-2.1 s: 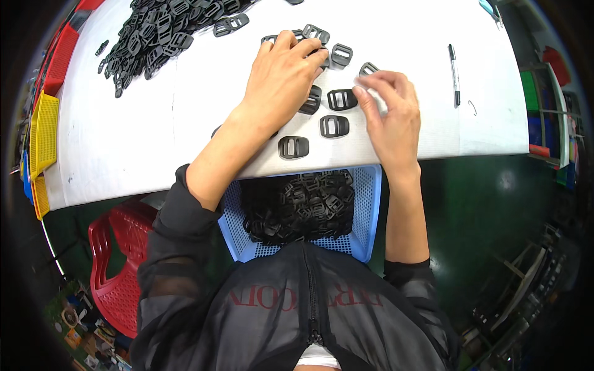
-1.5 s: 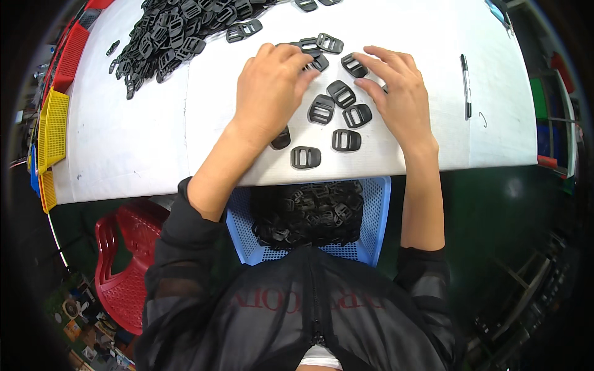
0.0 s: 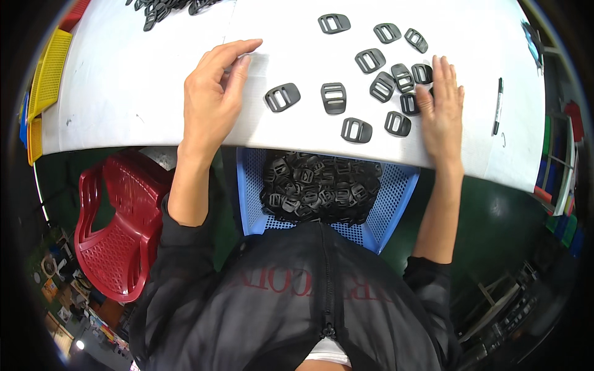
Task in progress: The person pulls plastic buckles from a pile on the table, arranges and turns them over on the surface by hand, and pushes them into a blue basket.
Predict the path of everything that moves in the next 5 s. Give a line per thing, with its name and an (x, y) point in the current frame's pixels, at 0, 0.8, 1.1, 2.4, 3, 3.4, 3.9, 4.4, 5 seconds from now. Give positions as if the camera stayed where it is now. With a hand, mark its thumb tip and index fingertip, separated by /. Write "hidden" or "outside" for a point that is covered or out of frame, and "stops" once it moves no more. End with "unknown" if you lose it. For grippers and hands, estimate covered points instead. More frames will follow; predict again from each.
black plastic buckle: hidden hidden hidden (381, 92) (396, 126) (403, 137) stops
black plastic buckle: hidden hidden hidden (399, 79) (397, 93) (412, 113) hidden hidden (395, 140)
black plastic buckle: hidden hidden hidden hidden (395, 73) (395, 73) (386, 93) (384, 98) (384, 98)
black plastic buckle: hidden hidden hidden (358, 79) (358, 79) (358, 79) (365, 83) (358, 96) (358, 96)
black plastic buckle: hidden hidden hidden hidden (352, 68) (358, 66) (340, 82) (320, 102) (320, 102)
black plastic buckle: hidden hidden hidden hidden hidden hidden hidden (403, 52) (400, 100)
left hand: (246, 61)/(256, 46) (339, 110)/(353, 75) (329, 62)/(345, 53) (318, 84)/(332, 58) (335, 92)/(343, 71) (335, 76)/(345, 63) (337, 80)/(350, 63) (325, 40)/(336, 22) (353, 56)/(355, 34)
right hand: (410, 85)/(431, 56) (366, 116)/(366, 77) (428, 83)/(412, 60) (403, 87)/(411, 64) (399, 121)/(404, 113) (406, 105)/(414, 96) (369, 75)/(381, 65) (384, 70)/(390, 57) (429, 79)/(433, 84)

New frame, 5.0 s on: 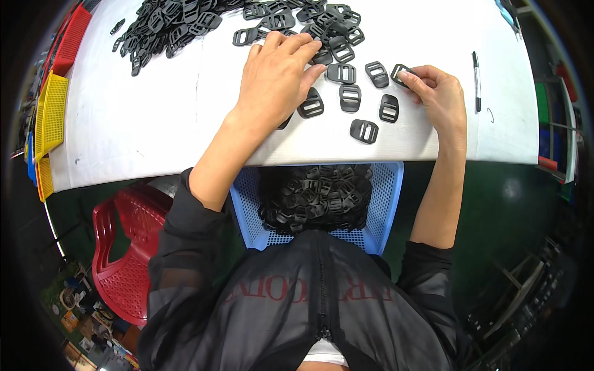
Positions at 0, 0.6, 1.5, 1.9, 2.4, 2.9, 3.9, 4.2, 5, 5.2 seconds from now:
black plastic buckle: (403, 76) (391, 74) (370, 72) (373, 74) (376, 76) hidden hidden hidden hidden hidden
black plastic buckle: (321, 56) (307, 71) (306, 71) (306, 71) (306, 71) hidden hidden hidden hidden hidden
black plastic buckle: hidden (275, 77) (286, 88) (282, 92) (282, 92) hidden hidden hidden hidden hidden
black plastic buckle: hidden hidden (343, 47) (344, 45) (380, 59) hidden hidden hidden hidden hidden
black plastic buckle: hidden hidden hidden hidden hidden hidden (330, 139) (333, 143) (306, 140) (306, 140)
black plastic buckle: hidden hidden hidden hidden hidden hidden (359, 101) (357, 104) (358, 134) (358, 134)
black plastic buckle: hidden hidden hidden hidden hidden hidden (353, 86) (353, 86) (380, 104) (379, 106)
black plastic buckle: hidden hidden hidden hidden hidden hidden (330, 93) (330, 93) (311, 110) (312, 109)
black plastic buckle: hidden hidden hidden hidden hidden hidden (375, 74) (380, 75) (380, 75) (391, 72)
left hand: (317, 67)/(315, 45) (262, 99)/(262, 80) (272, 78)/(293, 66) (255, 65)/(274, 51) (272, 68)/(285, 56) (315, 133)/(323, 118) (285, 132)/(287, 104) (330, 155)/(335, 134) (304, 97)/(307, 86) (322, 90)/(324, 73)
right hand: (398, 72)/(406, 75) (367, 44)/(370, 46) (386, 79)/(370, 63) (345, 49)/(348, 33) (409, 68)/(389, 52) (369, 141)/(350, 129) (380, 89)/(357, 78) (356, 116)/(356, 96) (383, 92)/(383, 82) (387, 79)/(392, 69)

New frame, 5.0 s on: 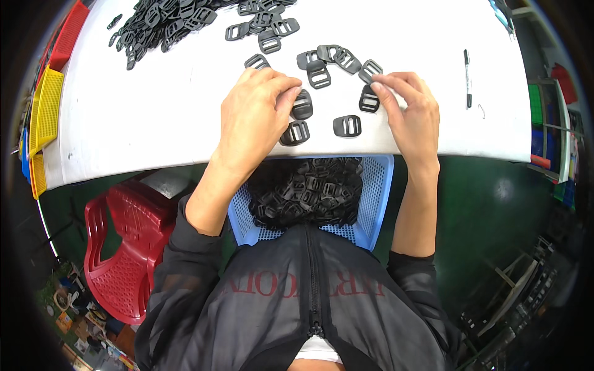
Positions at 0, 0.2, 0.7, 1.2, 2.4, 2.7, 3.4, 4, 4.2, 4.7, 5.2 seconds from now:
black plastic buckle: (369, 98) (369, 101) (369, 101) (369, 101) (369, 101) (368, 113) hidden hidden hidden hidden hidden
black plastic buckle: (370, 71) (381, 67) (384, 62) (384, 62) (384, 62) hidden hidden hidden hidden hidden hidden
black plastic buckle: (318, 75) (321, 76) (323, 93) (323, 93) (323, 93) (321, 93) hidden hidden hidden hidden hidden
black plastic buckle: (347, 61) (347, 61) (358, 72) (355, 75) (355, 75) (341, 79) hidden hidden hidden hidden hidden
black plastic buckle: (329, 53) (329, 53) (329, 53) (357, 38) (335, 45) (335, 59) hidden hidden hidden hidden hidden
black plastic buckle: (257, 64) (257, 64) (257, 64) (257, 67) (248, 89) hidden hidden hidden hidden hidden hidden
black plastic buckle: hidden hidden hidden hidden hidden hidden hidden hidden (259, 96) (281, 130) (278, 130)
black plastic buckle: hidden hidden hidden hidden hidden hidden hidden hidden hidden (212, 83) (224, 102)
left hand: (295, 91)/(297, 81) (313, 84)/(314, 68) (311, 78)/(316, 65) (256, 49)/(253, 34) (231, 72)/(251, 57) (284, 60)/(310, 43) (219, 43)/(228, 26) (286, 51)/(276, 29) (252, 79)/(257, 60) (271, 123)/(272, 101) (220, 97)/(222, 84)
right hand: (373, 86)/(373, 77) (377, 74)/(382, 65) (361, 70)/(363, 66) (353, 33)/(354, 24) (396, 72)/(373, 46) (363, 68)/(338, 48) (402, 20)/outside (320, 18)/(290, 9) (364, 52)/(334, 38) (308, 78)/(309, 68) (307, 85)/(285, 70)

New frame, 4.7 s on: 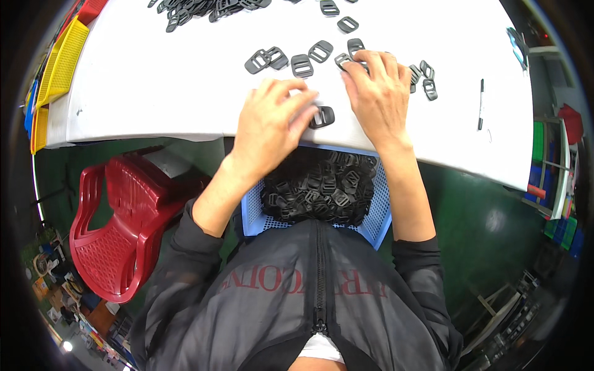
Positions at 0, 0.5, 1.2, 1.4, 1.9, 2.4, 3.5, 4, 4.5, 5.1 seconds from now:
black plastic buckle: (257, 61) (266, 82) (257, 88) (257, 88) (257, 88) (257, 88) (265, 84) stops
black plastic buckle: (276, 58) (276, 58) (276, 58) (276, 58) (276, 58) (263, 57) stops
black plastic buckle: (302, 66) (302, 66) (302, 66) (302, 66) (302, 66) (302, 66) (302, 66) (302, 66) (299, 81) (291, 85)
black plastic buckle: hidden hidden (328, 13) (325, 7) (295, 36) stops
black plastic buckle: (347, 24) (347, 24) (347, 24) (355, 22) (341, 47) (331, 28) stops
black plastic buckle: (355, 46) (355, 46) (355, 46) (355, 46) (355, 46) (355, 46) (325, 58) (323, 58) (329, 72) (327, 83)
black plastic buckle: hidden hidden (351, 91) (351, 91) (351, 91) (351, 91) (351, 91) (345, 98) (335, 106) (335, 106)
left hand: (306, 112)/(312, 91) (260, 77)/(264, 66) (326, 16)/(328, 10) (317, 15)/(318, 11) (268, 23)/(270, 18) (264, 23)/(264, 18) (257, 79)/(259, 67) (308, 131)/(317, 113) (291, 88)/(295, 71) (244, 55)/(252, 43)
right hand: (346, 77)/(349, 68) (345, 84)/(327, 66) (368, 21)/(372, 16) (363, 30)/(372, 23) (358, 72)/(355, 69) (359, 40)/(362, 34) (340, 51)/(345, 47) (351, 105)/(354, 88) (327, 80)/(325, 62) (372, 54)/(360, 36)

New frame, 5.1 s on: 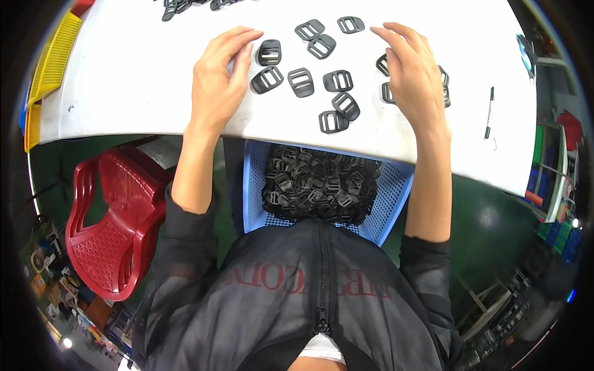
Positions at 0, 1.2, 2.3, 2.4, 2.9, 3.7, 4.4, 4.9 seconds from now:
black plastic buckle: hidden (380, 97) (355, 58) (355, 58) (355, 58) (355, 58) hidden hidden
black plastic buckle: hidden (403, 95) (412, 126) (412, 126) (412, 126) (412, 126) hidden hidden
black plastic buckle: hidden hidden (441, 96) (438, 93) (423, 109) (423, 109) hidden hidden
black plastic buckle: hidden (440, 75) (440, 75) (440, 75) (438, 69) (421, 91) hidden hidden
left hand: (250, 47)/(259, 34) (371, 96)/(374, 84) (414, 81)/(420, 67) (421, 88)/(427, 73) (402, 97)/(403, 82) (332, 19)/(330, 16) (364, 128)/(366, 118) (385, 51)/(384, 51)
right hand: (388, 54)/(377, 34) (405, 94)/(410, 89) (439, 104)/(446, 93) (434, 100)/(441, 91) (436, 78)/(438, 69) (429, 88)/(412, 71) (374, 150)/(374, 140) outside

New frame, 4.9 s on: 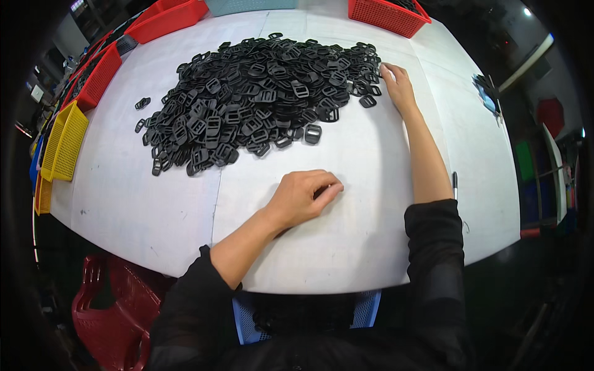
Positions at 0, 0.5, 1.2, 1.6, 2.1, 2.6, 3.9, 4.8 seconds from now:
bunch of black buckles: (369, 74) (373, 85) (320, 200) stops
black plastic buckle: hidden hidden (344, 234) (342, 243) (339, 283) stops
black plastic buckle: hidden hidden (362, 224) (351, 239) (350, 264) stops
black plastic buckle: hidden hidden hidden hidden (304, 224) (310, 255) (284, 267) (284, 267)
black plastic buckle: hidden hidden hidden (361, 223) (361, 223) (358, 236) (314, 265) (314, 265)
black plastic buckle: hidden hidden hidden hidden hidden (285, 227) (272, 231) (266, 236)
left hand: (338, 198)/(338, 197) (343, 198)/(341, 196) (299, 259)/(304, 250) (328, 249)/(331, 234) (302, 235)/(304, 223) (303, 253)/(310, 243) (269, 220)/(269, 210) (269, 248)/(271, 237)
right hand: (381, 63)/(384, 59) (359, 59)/(357, 63) (370, 192)/(364, 180) (351, 251)/(355, 236) (353, 261)/(354, 249) (366, 236)/(367, 229) (309, 220)/(308, 211) (318, 206)/(320, 199)

